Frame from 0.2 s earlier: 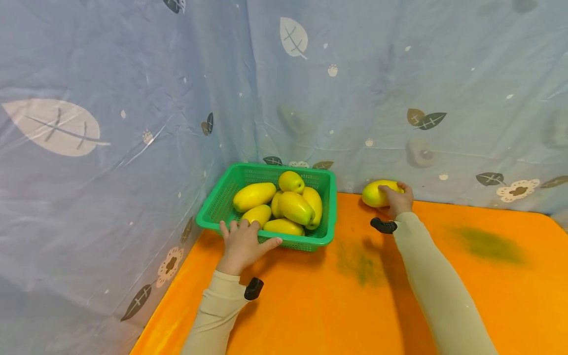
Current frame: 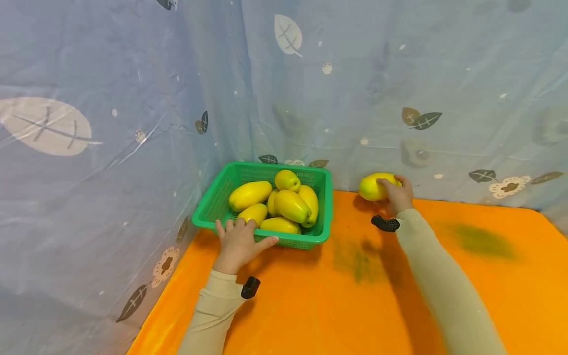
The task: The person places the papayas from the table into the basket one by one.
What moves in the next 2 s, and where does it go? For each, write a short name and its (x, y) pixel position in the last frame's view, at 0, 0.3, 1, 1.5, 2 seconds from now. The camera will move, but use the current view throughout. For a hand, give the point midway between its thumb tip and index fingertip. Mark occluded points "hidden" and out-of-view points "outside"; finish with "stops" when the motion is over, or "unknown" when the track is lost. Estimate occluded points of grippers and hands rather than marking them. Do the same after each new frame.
yellow papaya: (379, 186) (354, 166) (313, 180) stops
right hand: (389, 175) (366, 155) (322, 176) (334, 180) unknown

